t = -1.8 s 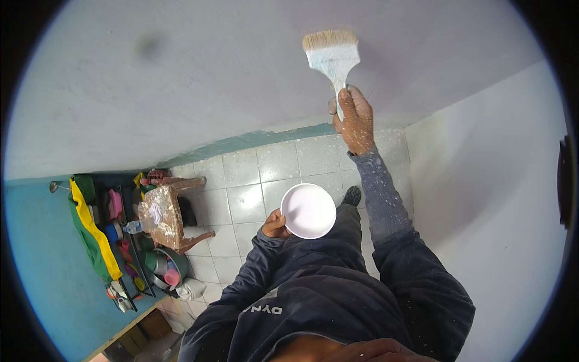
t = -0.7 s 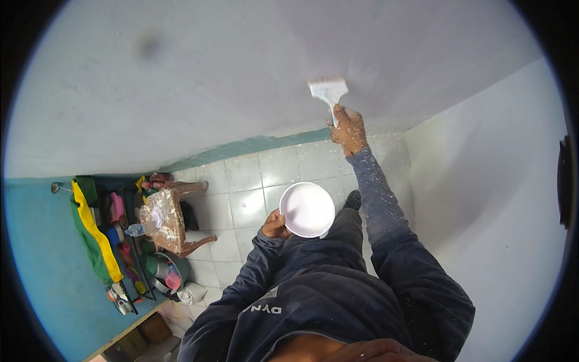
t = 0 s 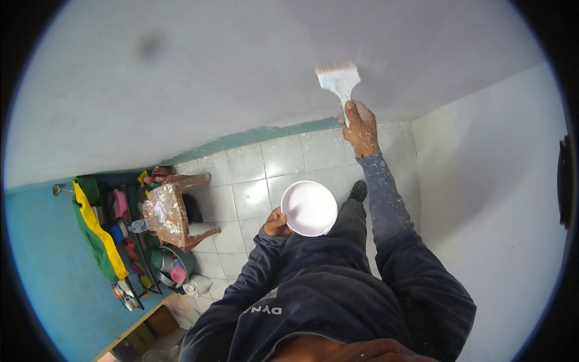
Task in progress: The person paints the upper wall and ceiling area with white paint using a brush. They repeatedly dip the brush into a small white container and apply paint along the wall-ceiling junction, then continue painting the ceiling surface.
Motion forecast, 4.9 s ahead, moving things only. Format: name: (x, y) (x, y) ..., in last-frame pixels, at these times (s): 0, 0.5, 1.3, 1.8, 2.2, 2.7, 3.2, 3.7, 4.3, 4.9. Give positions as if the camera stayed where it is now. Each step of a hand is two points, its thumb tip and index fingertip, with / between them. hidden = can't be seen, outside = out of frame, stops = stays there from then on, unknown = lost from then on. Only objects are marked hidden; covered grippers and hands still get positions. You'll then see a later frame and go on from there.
wide white paintbrush: (340, 82) (339, 107) (338, 107) (335, 111) (334, 94) (331, 104) (330, 102) (331, 95) (352, 87) (350, 101)
right hand: (349, 105)/(341, 108) (344, 119)/(339, 129) (341, 117)/(338, 123) (338, 124)/(335, 130) (345, 118)/(336, 121) (336, 115)/(330, 123) (335, 119)/(330, 123) (338, 118)/(332, 122) (363, 110)/(354, 115) (354, 113)/(351, 120)

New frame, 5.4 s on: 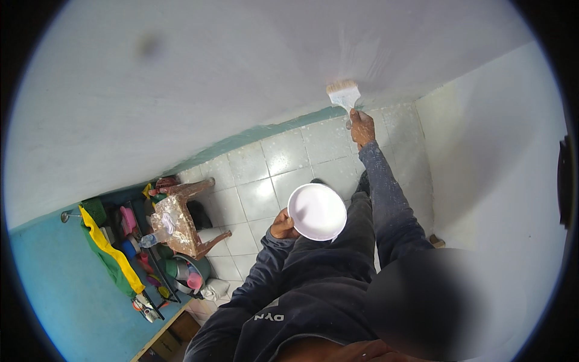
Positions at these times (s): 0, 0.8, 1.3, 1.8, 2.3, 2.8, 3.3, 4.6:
wide white paintbrush: (345, 97) (351, 87) (352, 83) (360, 57) (355, 78) (352, 93) (353, 68) (362, 55)
left hand: (291, 218)/(304, 206) (289, 218)/(302, 201) (288, 218)/(303, 200) (288, 218)/(304, 200) (288, 217)/(302, 199) (289, 217)/(303, 199) (292, 218)/(306, 198) (291, 212)/(306, 194)
right hand: (349, 106)/(349, 117) (354, 97)/(353, 107) (362, 98)/(357, 105) (376, 85)/(365, 90) (368, 93)/(360, 105) (354, 102)/(355, 114) (357, 90)/(358, 92) (376, 83)/(364, 89)

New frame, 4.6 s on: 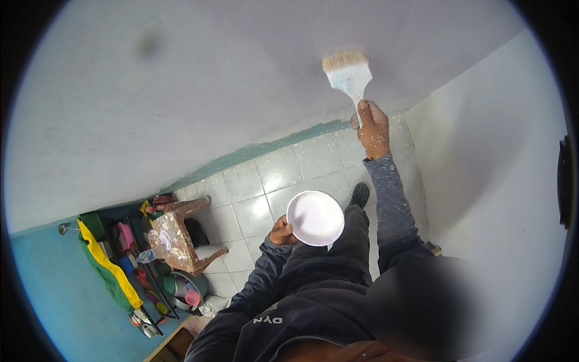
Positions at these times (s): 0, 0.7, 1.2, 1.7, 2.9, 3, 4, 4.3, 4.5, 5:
wide white paintbrush: (350, 79) (348, 72) (354, 76) (346, 104) (337, 78) (339, 86) (333, 68) (318, 15) (326, 59) (324, 21)
small white paint container: (316, 218) (317, 219) (317, 218) (316, 216) (324, 222) (322, 223) (323, 234) (323, 239) (325, 242) (322, 252)
left hand: (289, 225)/(303, 209) (291, 226)/(304, 210) (292, 225)/(305, 210) (290, 224)/(303, 208) (291, 232)/(309, 213) (289, 233)/(308, 213) (286, 246)/(308, 225) (284, 251)/(308, 228) (282, 255)/(308, 232) (283, 263)/(307, 242)
right hand: (363, 103)/(353, 109) (360, 95)/(351, 101) (370, 99)/(360, 108) (352, 112)/(348, 125) (347, 87)/(343, 99) (346, 90)/(343, 103) (346, 76)/(347, 98) (338, 34)/(334, 54) (337, 73)/(341, 89) (343, 43)/(338, 62)

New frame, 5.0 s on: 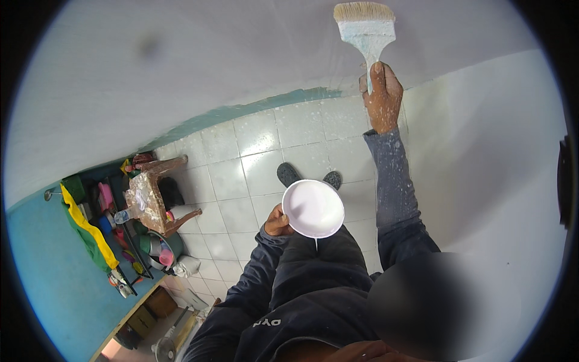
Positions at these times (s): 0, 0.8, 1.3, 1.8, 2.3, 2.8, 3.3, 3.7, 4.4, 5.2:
wide white paintbrush: (367, 37) (355, 60) (344, 73) (338, 92) (344, 74) (336, 86) (336, 102) (341, 87) (336, 92) (335, 91)
small white paint container: (313, 209) (312, 215) (311, 215) (310, 217) (309, 218) (308, 219) stops
left hand: (286, 215)/(300, 198) (284, 222)/(298, 204) (283, 222)/(297, 204) (281, 224)/(297, 206) (281, 225)/(296, 207) (281, 226)/(295, 209) (281, 229)/(294, 210) stops
right hand: (375, 67)/(363, 73) (364, 83)/(354, 89) (352, 85)/(347, 98) (345, 98)/(343, 109) (349, 93)/(343, 98) (341, 98)/(340, 112) (339, 106)/(339, 120) (345, 104)/(339, 115) (337, 102)/(338, 114) (341, 100)/(339, 114)

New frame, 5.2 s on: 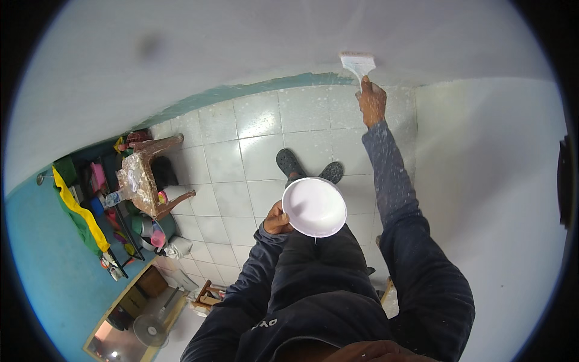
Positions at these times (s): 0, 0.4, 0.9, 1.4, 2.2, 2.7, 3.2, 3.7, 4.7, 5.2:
wide white paintbrush: (358, 66) (358, 73) (368, 62) (359, 69) (355, 58) (362, 30) (354, 47) (349, 71) (358, 52) (346, 81)
left hand: (286, 215)/(300, 195) (286, 215)/(299, 194) (288, 216)/(300, 194) (288, 218)/(304, 196) (287, 218)/(302, 203) (286, 220)/(303, 199) (289, 218)/(301, 208) stops
right hand: (364, 77)/(360, 92) (362, 84)/(359, 96) (372, 82)/(363, 92) (362, 74)/(362, 88) (359, 71)/(359, 86) (362, 60)/(353, 65) (363, 68)/(355, 89) (352, 77)/(350, 94) (370, 73)/(358, 89) (348, 90)/(348, 100)

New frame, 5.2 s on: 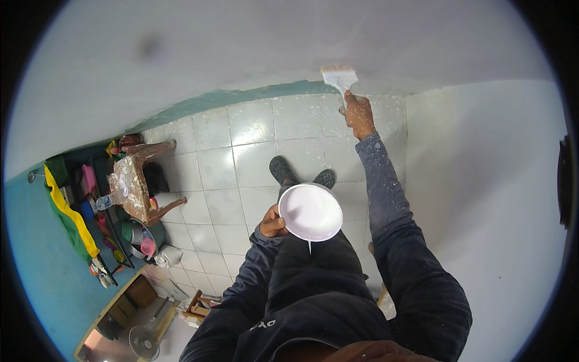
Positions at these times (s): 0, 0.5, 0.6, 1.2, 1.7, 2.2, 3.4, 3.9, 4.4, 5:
wide white paintbrush: (340, 80) (352, 45) (347, 60) (356, 50) (366, 35) (344, 74) (359, 46) (343, 66) (342, 64) (354, 62)
right hand: (342, 88)/(343, 99) (361, 76)/(351, 83) (352, 82)/(345, 92) (366, 78)/(353, 90) (382, 68)/(366, 79) (348, 83)/(346, 96) (363, 74)/(352, 81) (351, 73)/(346, 89) (345, 84)/(344, 90) (357, 86)/(349, 95)

